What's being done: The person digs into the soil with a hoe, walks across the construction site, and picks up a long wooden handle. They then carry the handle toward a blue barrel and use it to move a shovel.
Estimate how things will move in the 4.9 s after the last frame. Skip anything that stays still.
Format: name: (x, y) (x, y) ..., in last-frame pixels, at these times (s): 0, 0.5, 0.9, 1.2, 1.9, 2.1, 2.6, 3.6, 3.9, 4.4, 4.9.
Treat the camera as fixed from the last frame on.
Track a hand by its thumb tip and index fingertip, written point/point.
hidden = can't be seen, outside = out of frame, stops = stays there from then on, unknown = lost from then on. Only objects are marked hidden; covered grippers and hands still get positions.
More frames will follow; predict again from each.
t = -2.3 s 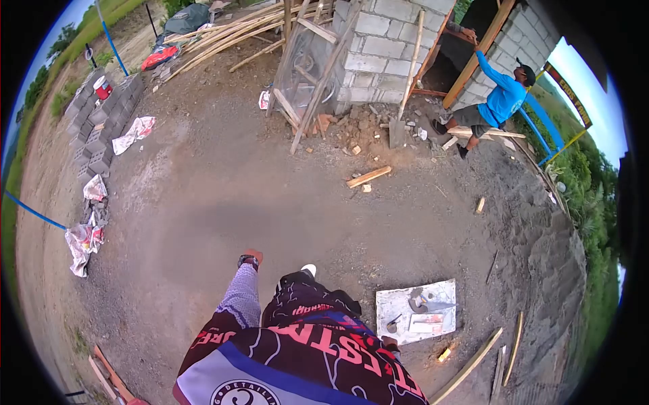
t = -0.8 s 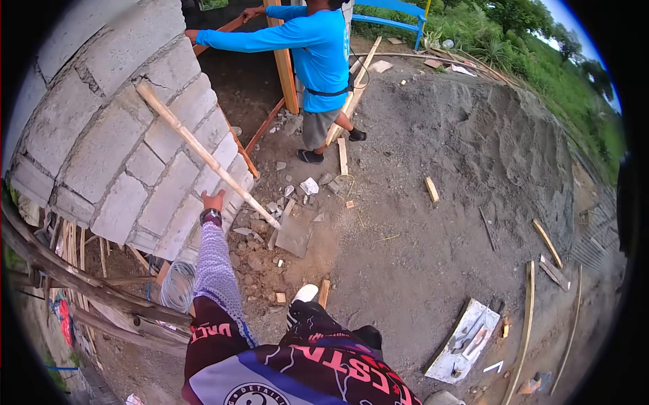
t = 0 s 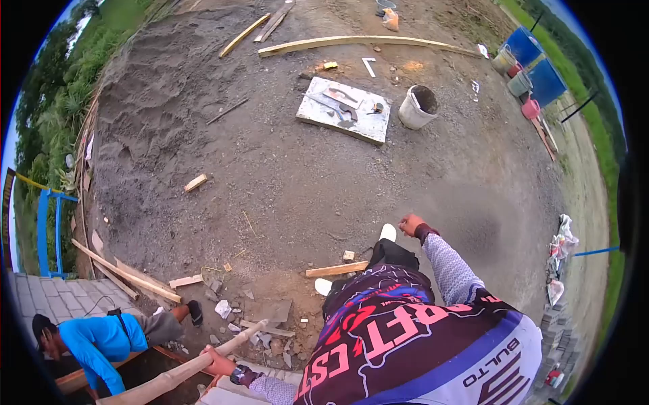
shovel with long bamboo handle: (206, 359) (276, 222) (326, 201) (374, 169) (435, 126) (454, 124) (502, 118) (537, 140) (543, 140) (562, 95) hidden
left hand: (207, 348)/(204, 350) (322, 221)/(313, 217) (366, 201)/(361, 200) (402, 165)/(397, 163) (455, 117)/(453, 114) (481, 112)/(479, 112) (535, 118)/(535, 120) (549, 132)/(546, 136) (554, 133)/(553, 135) (585, 107)/(583, 105) unknown
right hand: (400, 225)/(401, 225) (474, 196)/(473, 195) (508, 120)/(511, 111) (463, 102)/(464, 105) (527, 129)/(525, 134) (538, 154)/(536, 159) (561, 175)/(559, 181) (585, 147)/(586, 155) (590, 160)/(590, 166) (575, 145)/(576, 148) (601, 106)/(603, 109)

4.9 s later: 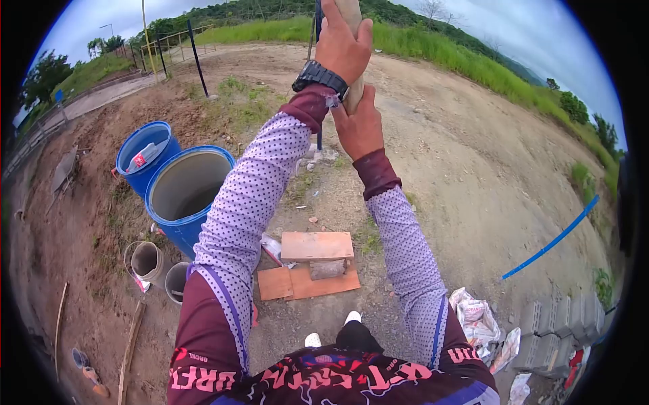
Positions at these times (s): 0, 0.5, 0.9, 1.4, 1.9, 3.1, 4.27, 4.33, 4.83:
shovel with long bamboo handle: (348, 14) (356, 37) (379, 65) (370, 36) (347, 2) (291, 176) (291, 109) (290, 96) (265, 75)
left hand: (368, 28)/outside (369, 84)/(350, 72) (395, 115)/(388, 115) (386, 87)/(381, 85) (356, 15)/(351, 16) (317, 189)/(318, 191) (278, 184)/(279, 189) (273, 186)/(273, 191) (262, 186)/(263, 188)
right hand: (336, 105)/(358, 94) (361, 119)/(370, 117) (386, 167)/(393, 161) (371, 138)/(380, 134) (343, 62)/(350, 60) (326, 200)/(326, 188) (332, 92)/(340, 89) (320, 82)/(325, 80) (266, 63)/(267, 62)

